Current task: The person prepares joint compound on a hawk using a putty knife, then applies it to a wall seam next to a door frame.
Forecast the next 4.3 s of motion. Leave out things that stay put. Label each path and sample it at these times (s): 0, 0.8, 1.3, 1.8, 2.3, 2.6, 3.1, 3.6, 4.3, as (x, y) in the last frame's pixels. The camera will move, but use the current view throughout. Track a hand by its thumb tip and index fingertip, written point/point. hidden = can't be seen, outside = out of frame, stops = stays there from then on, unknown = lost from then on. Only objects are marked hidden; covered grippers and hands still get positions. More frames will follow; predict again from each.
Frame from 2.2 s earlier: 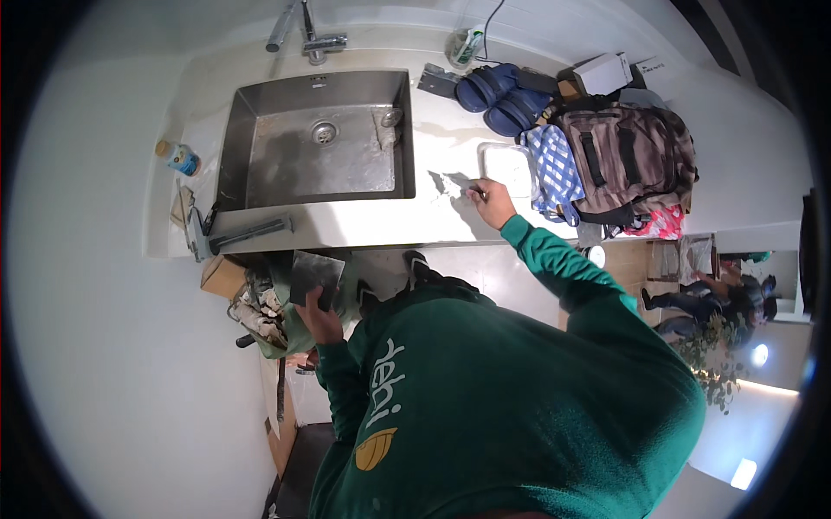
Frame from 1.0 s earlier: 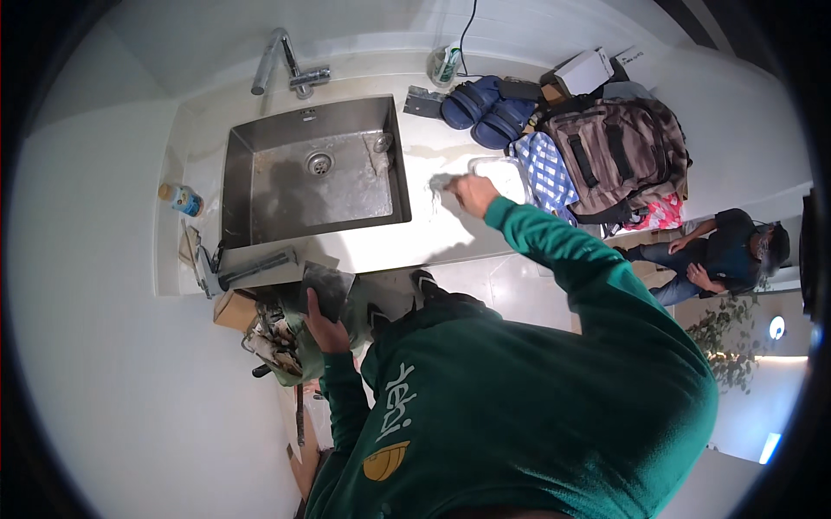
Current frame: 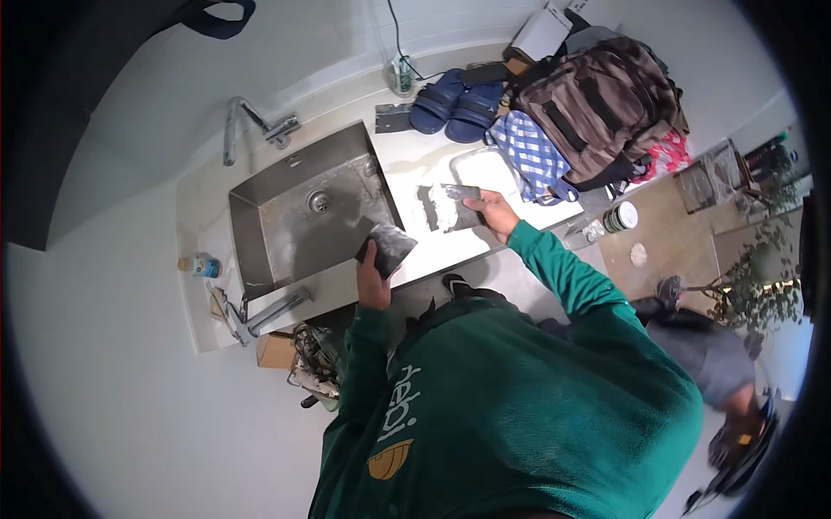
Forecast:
dark metal scraper plate (hawk): (387, 249) (405, 231) (361, 308) (357, 315) (383, 243) (407, 232) (349, 310) (335, 325) (491, 223)
gray metal putty knife blade: (453, 208) (426, 198) (483, 250) (426, 203) (425, 195) (427, 220) (478, 248) (414, 182) (530, 244)
lump of white joint compound: (443, 208) (409, 218) (361, 298) (357, 306) (384, 233) (406, 223) (350, 302) (337, 319) (499, 213)
left hand: (377, 248)/(371, 237) (408, 249)/(384, 220) (360, 317)/(337, 306) (350, 323)/(335, 315) (365, 241)/(376, 229) (409, 256)/(382, 216) (329, 308)/(339, 296) (349, 339)/(315, 322) (486, 219)/(495, 212)
right hand: (465, 203)/(455, 195) (460, 215)/(428, 206) (491, 242)/(488, 244) (434, 194)/(438, 201) (448, 203)/(438, 198) (461, 237)/(432, 233) (486, 243)/(484, 251) (424, 178)/(423, 188) (524, 270)/(523, 253)

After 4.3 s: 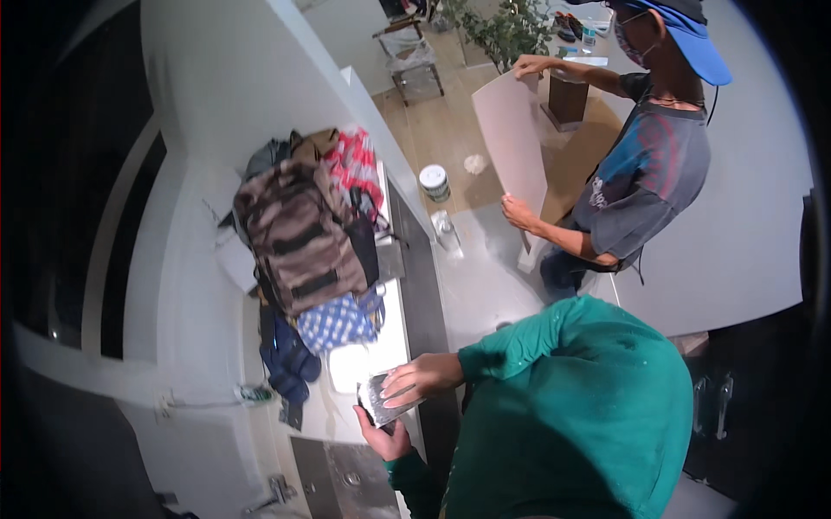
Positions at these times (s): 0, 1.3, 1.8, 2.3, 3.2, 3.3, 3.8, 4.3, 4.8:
dark metal scraper plate (hawk): (374, 404) (459, 86) (466, 50) (402, 17) (359, 25) (352, 22) (351, 33) (387, 14) (433, 1)
gray metal putty knife blade: (388, 394) (480, 86) (479, 65) (419, 22) (367, 6) (357, 12) (365, 18) (406, 6) (438, 3)
lump of white joint compound: (367, 396) (460, 82) (466, 49) (406, 18) (368, 27) (365, 28) (353, 32) (389, 13) outside
left hand: (368, 411)/(368, 395) (438, 78)/(452, 78) (445, 45)/(457, 47) (398, 19)/(395, 19) (347, 26)/(356, 23) (344, 23)/(353, 19) (347, 30)/(353, 29) (383, 10)/(389, 12) outside
right hand: (413, 398)/(391, 408) (486, 86)/(482, 83) (476, 58)/(474, 59) (429, 18)/(423, 22) (371, 10)/(363, 4) (364, 14)/(355, 9) (369, 22)/(361, 18) (403, 11)/(406, 5) (440, 3)/(443, 2)

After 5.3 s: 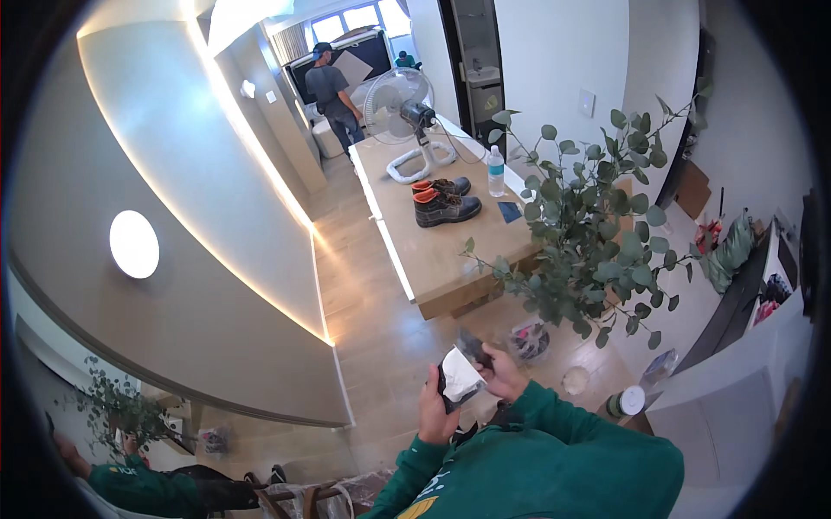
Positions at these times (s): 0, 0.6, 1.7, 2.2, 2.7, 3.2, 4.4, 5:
dark metal scraper plate (hawk): (458, 379) (420, 328) (377, 287) (430, 299) (431, 322) (428, 343) (411, 345) (397, 331)
gray metal putty knife blade: (474, 349) (449, 295) (451, 297) (465, 290) (492, 278) (452, 323) (483, 320) (464, 334)
lump of white joint compound: (460, 372) hidden (378, 275) (448, 293) (464, 284) (431, 324) (416, 338) (402, 321)
left hand: (431, 368)/(448, 359) (433, 331)/(430, 338) (364, 325)/(356, 290) (441, 334)/(431, 301) (395, 313)/(422, 304) (405, 325)/(428, 315) (377, 341)/(397, 328) (367, 355)/(378, 330)
right hand: (483, 346)/(469, 348) (463, 291)/(446, 292) (470, 288)/(453, 291) (478, 275)/(460, 279) (500, 297)/(480, 266) (477, 339)/(449, 341) (485, 328)/(472, 312) (480, 323)/(462, 326)

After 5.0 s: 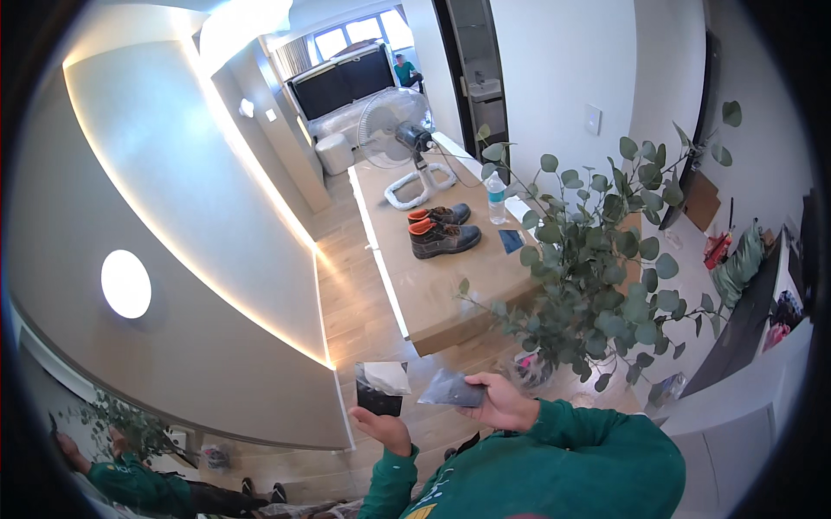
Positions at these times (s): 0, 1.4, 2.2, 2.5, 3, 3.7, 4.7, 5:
dark metal scraper plate (hawk): (380, 388) (413, 393) (415, 410) (419, 411) (416, 410) (449, 404) outside outside
gray metal putty knife blade: (452, 389) (473, 348) (437, 392) (443, 388) (447, 382) (468, 430) outside hidden
lump of white joint compound: (386, 378) (454, 342) (416, 397) (422, 402) (421, 404) (456, 397) outside outside
left hand: (348, 412)/(362, 384) (383, 395)/(401, 385) (390, 400)/(411, 388) (391, 400)/(413, 389) (385, 402)/(405, 392) (421, 392)/(444, 385) (681, 513)/outside (714, 500)/(701, 515)
right hand: (469, 378)/(450, 380) (494, 355)/(468, 329) (465, 410)/(431, 416) (469, 405)/(437, 408) (469, 397)/(442, 399) (481, 435)/(468, 416) unknown

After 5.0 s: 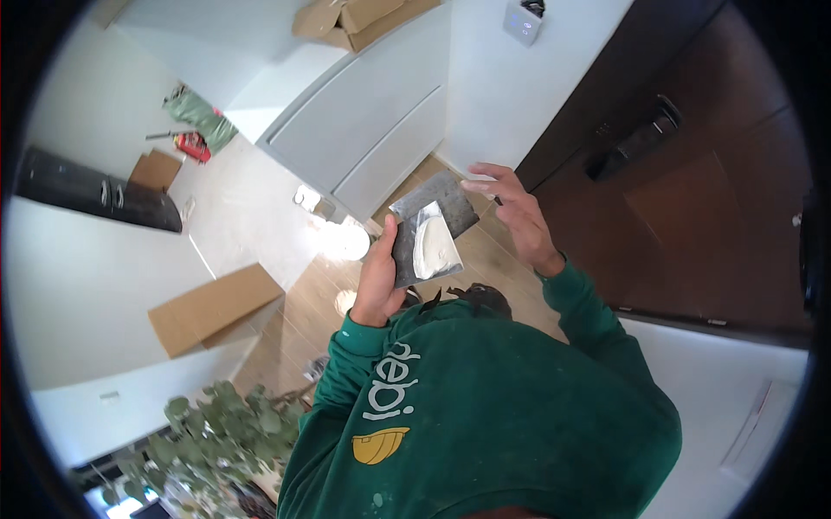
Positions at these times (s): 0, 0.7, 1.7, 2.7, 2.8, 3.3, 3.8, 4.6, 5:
dark metal scraper plate (hawk): (426, 248) (452, 193) (475, 99) (467, 107) (469, 105) (469, 112) (471, 102) (463, 90) (475, 80)
gray metal putty knife blade: (439, 204) (475, 157) (506, 109) (496, 116) (498, 113) (496, 120) (499, 111) (494, 96) (510, 82)
lump of white joint compound: (434, 247) (460, 192) (476, 105) (467, 113) (468, 109) (469, 117) (472, 108) (464, 95) (476, 84)
left hand: (386, 218)/(416, 217) (425, 157)/(452, 164) (480, 73)/(491, 90) (475, 80)/(484, 94) (477, 78)/(486, 92) (477, 85)/(482, 97) (479, 79)/(485, 90) (470, 65)/(477, 80) (510, 59)/(526, 74)
right hand: (499, 215)/(470, 184) (522, 170)/(479, 159) (590, 173)/(583, 153) unknown

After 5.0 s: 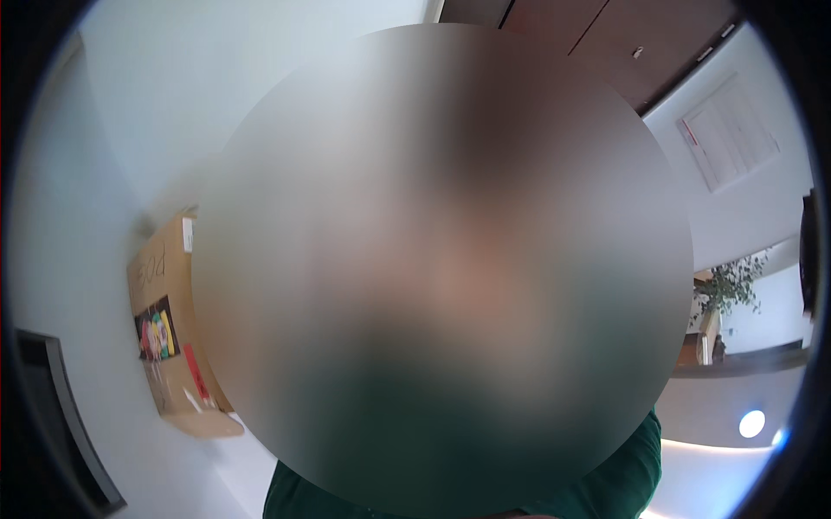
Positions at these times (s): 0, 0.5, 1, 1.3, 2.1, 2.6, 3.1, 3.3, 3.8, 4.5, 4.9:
dark metal scraper plate (hawk): (345, 269) (351, 247) (346, 246) (344, 250) (345, 250) (480, 209) (551, 202) (531, 186) (483, 187) (495, 164) (492, 163)
gray metal putty knife blade: (372, 232) (379, 196) (380, 197) (376, 197) (376, 199) (507, 158) (577, 177) (556, 167) (518, 182) (530, 163) (527, 162)
lump of white joint compound: (352, 272) (356, 249) (352, 251) (348, 253) (351, 253) (488, 214) (557, 206) (537, 189) (489, 192) (501, 170) (497, 168)
left hand: (360, 220)/(392, 217) (341, 237)/(355, 214) (313, 217)/(346, 213) (310, 218)/(342, 211) (311, 218)/(342, 214) (450, 167)/(483, 169) (541, 164)/(557, 173) (523, 151)/(537, 162) (480, 160)/(495, 179) (491, 191)/(507, 148) (496, 187)/(510, 155)
right hand: (458, 272)/(413, 231) (493, 149)/(470, 84) unknown

